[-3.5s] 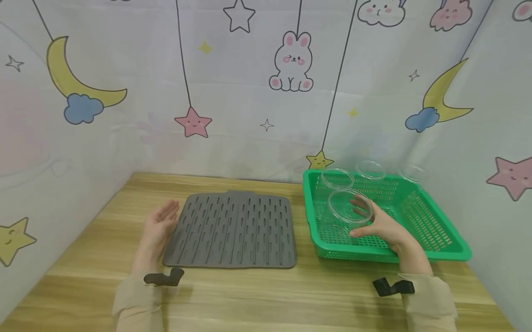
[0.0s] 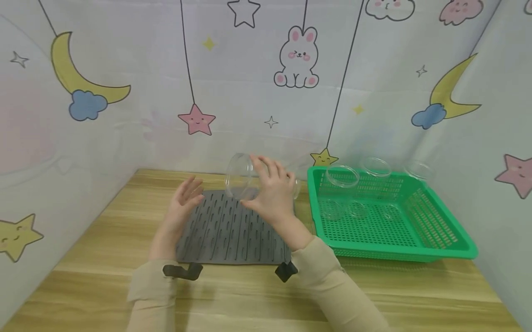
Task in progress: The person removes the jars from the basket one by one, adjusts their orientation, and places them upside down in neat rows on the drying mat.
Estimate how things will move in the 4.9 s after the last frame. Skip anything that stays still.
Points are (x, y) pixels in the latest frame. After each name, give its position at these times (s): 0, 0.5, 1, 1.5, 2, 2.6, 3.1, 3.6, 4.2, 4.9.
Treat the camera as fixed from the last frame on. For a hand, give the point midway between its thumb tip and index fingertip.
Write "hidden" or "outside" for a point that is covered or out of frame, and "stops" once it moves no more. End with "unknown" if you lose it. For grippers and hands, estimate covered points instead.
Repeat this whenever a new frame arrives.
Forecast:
wide clear plastic jar: (261, 180) (254, 191) (247, 196) (247, 197) (234, 192) (230, 183) (232, 183) (232, 181) (231, 179) (224, 184)
left hand: (196, 185) (209, 184) (215, 189) (215, 192) (205, 188) (202, 183) (205, 182) (203, 182) (181, 184) (177, 206)
right hand: (242, 178) (229, 190) (223, 197) (219, 200) (249, 176) (263, 180) (259, 180) (258, 178) (256, 171) (232, 169)

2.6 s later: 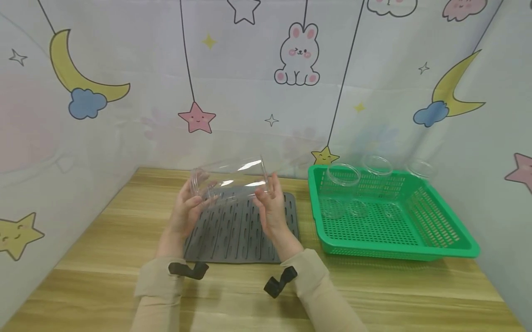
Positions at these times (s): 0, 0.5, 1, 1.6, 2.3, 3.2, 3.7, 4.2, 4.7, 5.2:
wide clear plastic jar: (230, 182) (233, 182) (233, 180) (231, 177) (225, 183) (211, 191) (207, 192) stops
left hand: (202, 182) (205, 181) (203, 181) (181, 183) (177, 204) (179, 209) stops
right hand: (263, 179) (259, 179) (259, 177) (256, 169) (233, 167) (215, 177) (209, 177) (208, 177) (210, 176) (219, 171)

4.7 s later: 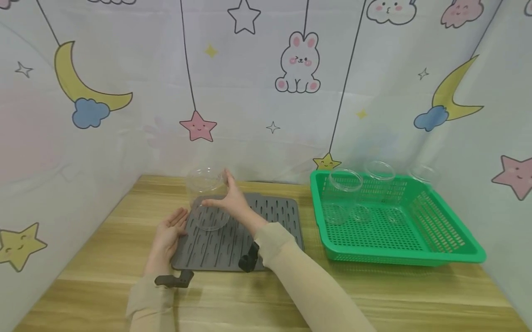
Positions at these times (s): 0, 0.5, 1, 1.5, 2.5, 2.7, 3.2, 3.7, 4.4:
right hand: (212, 183) (221, 178) (252, 163) (323, 148) (423, 159) (421, 166) (412, 176) (406, 180) (411, 177)

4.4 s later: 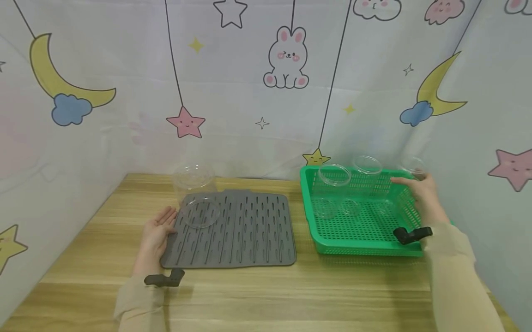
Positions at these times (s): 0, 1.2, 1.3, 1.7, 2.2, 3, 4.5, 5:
tall clear plastic jar: (399, 187) (395, 144) (391, 142) (345, 147) (300, 169) (276, 188) (250, 171) (252, 168)
right hand: (397, 171) (385, 130) (379, 129) (335, 131) (275, 165) (245, 190) (281, 165) (291, 164)

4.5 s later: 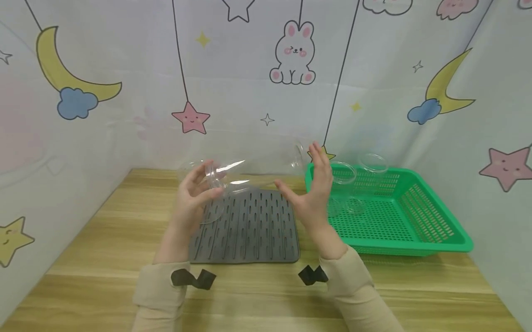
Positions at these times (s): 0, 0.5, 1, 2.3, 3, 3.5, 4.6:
tall clear plastic jar: (256, 168) (258, 164) (260, 164) (254, 165) (242, 178) (239, 184) (237, 184)
left hand: (215, 175) (214, 175) (218, 175) (167, 174) (167, 201) (168, 207) (175, 211)
right hand: (287, 162) (297, 162) (283, 163) (262, 152) (242, 164) (238, 170) (236, 171)

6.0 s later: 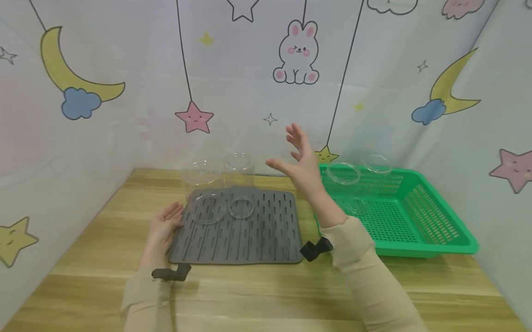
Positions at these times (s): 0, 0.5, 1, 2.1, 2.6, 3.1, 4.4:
narrow clear plastic jar: (367, 185) (367, 185) (367, 185) (367, 186) (368, 185) (372, 183) (392, 159)
right hand: (276, 141) (340, 134) (385, 140) (365, 172) (364, 172) (368, 167) (383, 142)

